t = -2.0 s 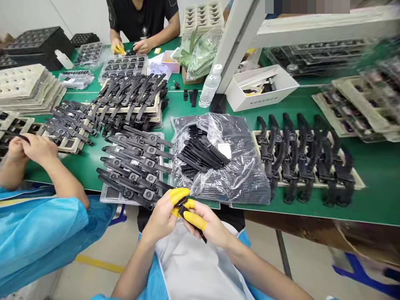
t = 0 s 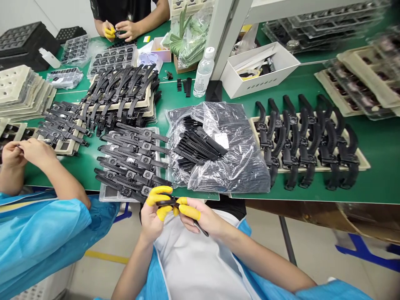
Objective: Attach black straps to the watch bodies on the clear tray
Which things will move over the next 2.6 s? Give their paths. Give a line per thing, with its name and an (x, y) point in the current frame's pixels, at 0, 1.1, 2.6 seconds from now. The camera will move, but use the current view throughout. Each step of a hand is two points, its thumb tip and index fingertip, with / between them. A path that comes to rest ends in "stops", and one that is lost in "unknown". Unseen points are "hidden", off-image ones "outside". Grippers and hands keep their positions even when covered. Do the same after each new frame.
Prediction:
black smartwatch with straps: (171, 203) (180, 202) (114, 189)
left hand: (166, 203)/(165, 198) (177, 210)/(185, 191) (93, 192)/(100, 191)
right hand: (178, 206)/(178, 215) (184, 203)/(185, 208) (130, 201)/(128, 201)

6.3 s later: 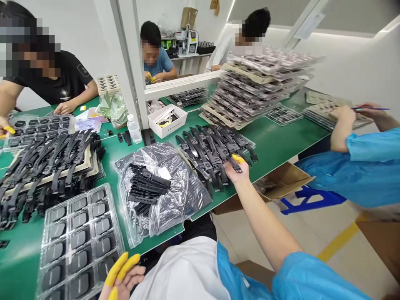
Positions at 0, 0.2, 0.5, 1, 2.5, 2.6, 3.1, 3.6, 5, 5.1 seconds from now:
clear tray of strapped watches: (216, 152) (216, 155) (214, 157) (207, 161) stops
black watch body: (98, 196) (98, 196) (98, 196) (98, 196) (98, 196) (98, 196) (98, 197) (113, 196) stops
pair of black straps: hidden hidden hidden hidden (135, 201) (119, 202) (122, 210) (123, 206) (129, 201) (128, 202)
right hand: (231, 154)/(233, 156) (231, 159)/(233, 159) (234, 164)/(235, 162) (226, 181)/(229, 175) (107, 200)/(116, 196) (104, 202)/(113, 200) (108, 206)/(114, 207) (111, 202)/(116, 204) (115, 199)/(123, 198) (115, 198)/(122, 198)

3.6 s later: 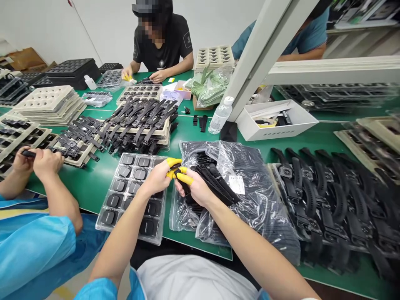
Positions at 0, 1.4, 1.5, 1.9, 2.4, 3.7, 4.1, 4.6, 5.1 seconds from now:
black watch body: (175, 169) (179, 171) (179, 171) (179, 169) (178, 172) (136, 153) (177, 171) (176, 169) (176, 173)
pair of black straps: (185, 186) (191, 185) (190, 184) (189, 180) (188, 184) (156, 162) (184, 181) stops
left hand: (170, 175)/(182, 164) (176, 175)/(183, 167) (176, 174)/(184, 166) (175, 174)/(185, 163) (176, 174)/(184, 169) (145, 149)/(142, 149) (170, 175)/(185, 164) (172, 174)/(183, 164) (176, 175)/(185, 166)
right hand: (177, 175)/(177, 178) (179, 174)/(185, 177) (180, 174)/(185, 177) (183, 170)/(187, 175) (179, 173)/(184, 177) (173, 175)/(179, 178) (176, 176)/(180, 179) (179, 173)/(183, 176) (179, 174)/(184, 176)

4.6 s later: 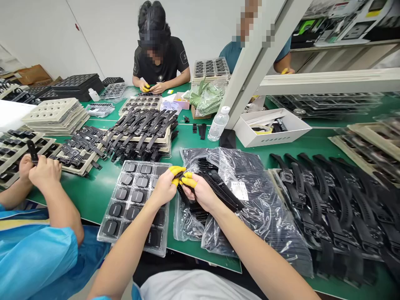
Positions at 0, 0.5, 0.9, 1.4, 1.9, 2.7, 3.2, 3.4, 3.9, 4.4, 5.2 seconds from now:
black watch body: (179, 175) (179, 178) (180, 175) (155, 170) (163, 169) (160, 170) (160, 171) stops
pair of black straps: (187, 187) (187, 187) (187, 183) (167, 178) (169, 173) (170, 174) (172, 174) (175, 178) stops
left hand: (174, 180)/(185, 170) (179, 181)/(187, 172) (177, 178)/(184, 168) (147, 171)/(153, 170) (152, 161)/(156, 162) (144, 169)/(147, 166) (143, 175)/(146, 168) (141, 174)/(141, 165) (139, 168)/(137, 162) (145, 171)/(143, 170) (136, 170)/(141, 168)
right hand: (181, 179)/(185, 182) (182, 179)/(186, 182) (180, 176)/(183, 179) (182, 187)/(179, 192) (180, 181)/(176, 179) (182, 184)/(180, 179) (183, 184)/(182, 180) (190, 185)/(190, 177) (233, 205)/(233, 194) (234, 204)/(233, 200) (239, 205)/(237, 202)

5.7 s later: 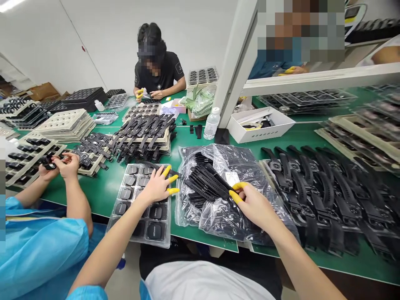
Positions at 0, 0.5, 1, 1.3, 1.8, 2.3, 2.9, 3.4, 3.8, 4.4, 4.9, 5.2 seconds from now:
black watch body: (148, 171) (148, 170) (148, 169) (148, 167) (175, 172) (183, 180) (187, 177) (186, 181) (186, 180) (178, 174) (166, 167) (185, 181)
pair of black straps: hidden (222, 182) (223, 183) (225, 184) (246, 179) (191, 193) (197, 194) (197, 197) (197, 196) (195, 192) (178, 188) (192, 193)
left hand: (177, 189)/(177, 177) (152, 174)/(153, 165) (147, 173)/(150, 172) (149, 168)/(150, 165) (183, 174)/(177, 170) (177, 183)/(191, 174) (182, 183)/(192, 172) (181, 185)/(189, 178) (182, 186)/(189, 179) (180, 175)/(178, 174) (169, 166)/(167, 162) (181, 185)/(192, 176)
right hand: (233, 193)/(233, 191) (234, 192)/(234, 191) (233, 190)/(231, 188) (235, 192)/(231, 189) (247, 181)/(250, 177) (184, 186)/(184, 190) (190, 182)/(192, 186) (187, 182)/(191, 189) (189, 181)/(193, 189) (188, 181)/(187, 190) (187, 184)/(188, 185) (187, 184)/(188, 187)

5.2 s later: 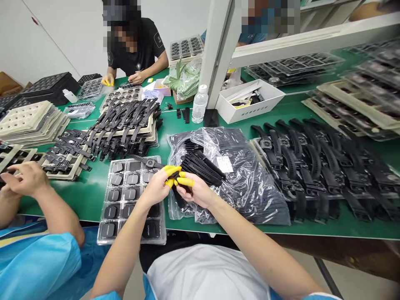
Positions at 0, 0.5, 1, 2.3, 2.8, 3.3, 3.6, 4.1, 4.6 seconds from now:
black watch body: (174, 176) (176, 174) (177, 178) (133, 167) stops
pair of black straps: (182, 187) (180, 191) (181, 193) (148, 170) (146, 171) stops
black watch body: (118, 167) (118, 167) (118, 167) hidden hidden (116, 168) (118, 162) (175, 177) (178, 180)
pair of black straps: hidden hidden hidden hidden (213, 173) (211, 176) (215, 182) (189, 194) (190, 194)
left hand: (171, 179)/(181, 168) (172, 178)/(182, 167) (173, 181)/(180, 171) (127, 167)/(132, 169) (126, 162)/(125, 161) (118, 170)/(118, 170) (126, 160)/(122, 159) (173, 181)/(180, 170) (173, 184)/(186, 172)
right hand: (176, 179)/(178, 181) (180, 176)/(181, 179) (177, 178)/(180, 179) (213, 180)/(212, 171) (220, 185)/(219, 178) (217, 186)/(219, 183) (218, 187)/(222, 185) (185, 176)/(182, 186) (181, 185)/(182, 188)

